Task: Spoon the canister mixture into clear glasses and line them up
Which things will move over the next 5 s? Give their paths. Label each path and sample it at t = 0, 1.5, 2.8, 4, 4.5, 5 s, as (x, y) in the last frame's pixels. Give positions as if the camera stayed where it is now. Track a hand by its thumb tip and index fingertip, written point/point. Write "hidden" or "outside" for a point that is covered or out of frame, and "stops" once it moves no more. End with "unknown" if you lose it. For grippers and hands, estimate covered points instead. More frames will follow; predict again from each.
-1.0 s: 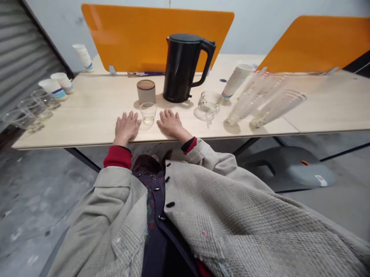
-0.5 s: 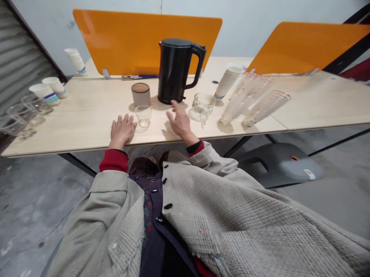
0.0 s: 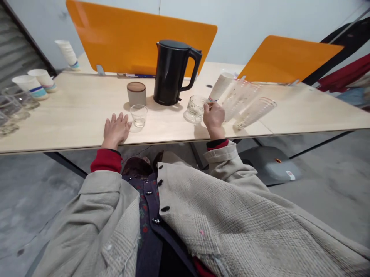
long gold spoon: (206, 104) (170, 97) (146, 109) (204, 103) (203, 106) (203, 108)
right hand: (206, 105)/(205, 107) (177, 84)/(176, 94) (144, 105)/(145, 111) (209, 102)/(206, 106) (181, 114)/(180, 110) (153, 124)/(154, 115)

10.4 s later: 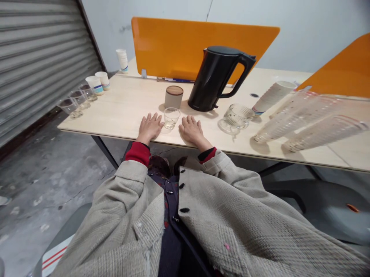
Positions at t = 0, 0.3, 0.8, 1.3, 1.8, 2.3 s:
left hand: (163, 122)/(161, 116) (163, 122)/(161, 116) (163, 123)/(161, 116) (162, 124)/(162, 116) (172, 131)/(165, 112) (175, 124)/(170, 111)

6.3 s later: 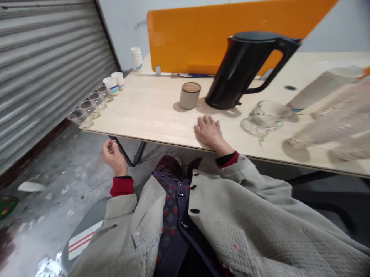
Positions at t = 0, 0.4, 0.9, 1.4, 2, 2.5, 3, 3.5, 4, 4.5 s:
clear plastic cup: hidden hidden hidden (365, 106) (210, 108) (186, 114) stops
grey ceramic canister: (189, 98) (189, 98) (189, 98) (189, 98) (189, 98) (189, 98) (189, 98) (188, 97) (202, 104) (206, 129)
round wooden lid: (191, 88) (191, 88) (191, 88) (191, 88) (191, 88) (191, 88) (191, 88) (190, 87) (204, 94) (212, 119)
left hand: (114, 142)/(112, 139) (179, 126)/(181, 123) (181, 124)/(181, 121) (180, 123)/(180, 121) (176, 120)/(176, 119) (176, 120)/(177, 120) (177, 121)/(178, 120) (176, 121)/(176, 118) (176, 120)/(176, 118) (195, 135)/(189, 122)
right hand: (196, 126)/(198, 120) (214, 126)/(209, 122) (363, 121)/(354, 114) (363, 118)/(346, 114) (218, 104)/(210, 107) (186, 113)/(183, 115) (186, 114)/(185, 110) (188, 89)/(195, 77) (199, 101)/(205, 91) (203, 129)/(209, 110)

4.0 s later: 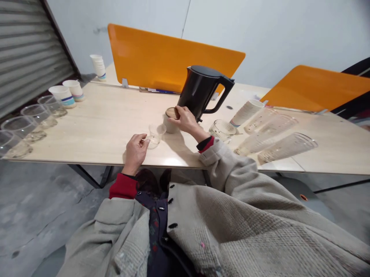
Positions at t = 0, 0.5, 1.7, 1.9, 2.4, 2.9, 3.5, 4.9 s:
long gold spoon: (229, 134) (229, 134) (229, 134) (229, 134) (229, 134) (231, 132) (227, 131) (172, 153)
grey ceramic canister: (171, 122) (178, 148) (150, 151) (154, 150) (153, 149) (154, 149) (155, 152) (157, 157)
round wooden lid: (172, 114) (183, 140) (159, 138) (184, 129) (194, 144) stops
left hand: (148, 140)/(148, 137) (169, 156)/(162, 142) (163, 157)/(146, 137) (163, 158)/(147, 137) (163, 157)/(146, 136) (163, 158)/(146, 136) (166, 163)/(146, 139) (168, 166)/(150, 145)
right hand: (168, 119)/(173, 110) (176, 149)/(179, 130) (151, 141)/(155, 125) (177, 134)/(181, 118) (197, 143)/(202, 137) (236, 129)/(232, 133) (252, 134)/(243, 133) (180, 146)/(176, 151)

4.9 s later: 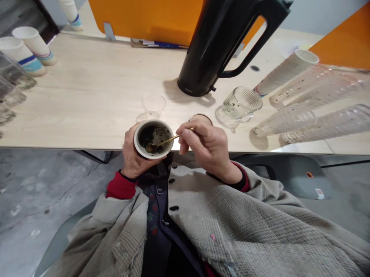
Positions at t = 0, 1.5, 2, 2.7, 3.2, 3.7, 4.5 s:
long gold spoon: (171, 139) (170, 94) (282, 80) (252, 107) stops
grey ceramic canister: (154, 141) (152, 134) (150, 132) (149, 132) (153, 134) (153, 136) (148, 140)
round wooden lid: (201, 119) (201, 119) (201, 119) (201, 119) (195, 123) (174, 126) (152, 132)
left hand: (167, 153)/(143, 126) (164, 146)/(137, 119) (162, 145)/(136, 118) (162, 144)/(135, 117) (165, 147)/(139, 118) (166, 147)/(142, 119) (165, 150)/(141, 118)
right hand: (182, 131)/(176, 137) (186, 91)/(178, 95) (317, 86)/(298, 89) (273, 104)/(275, 98) (187, 126)/(192, 112) (164, 141)/(162, 110) (142, 150)/(139, 119)

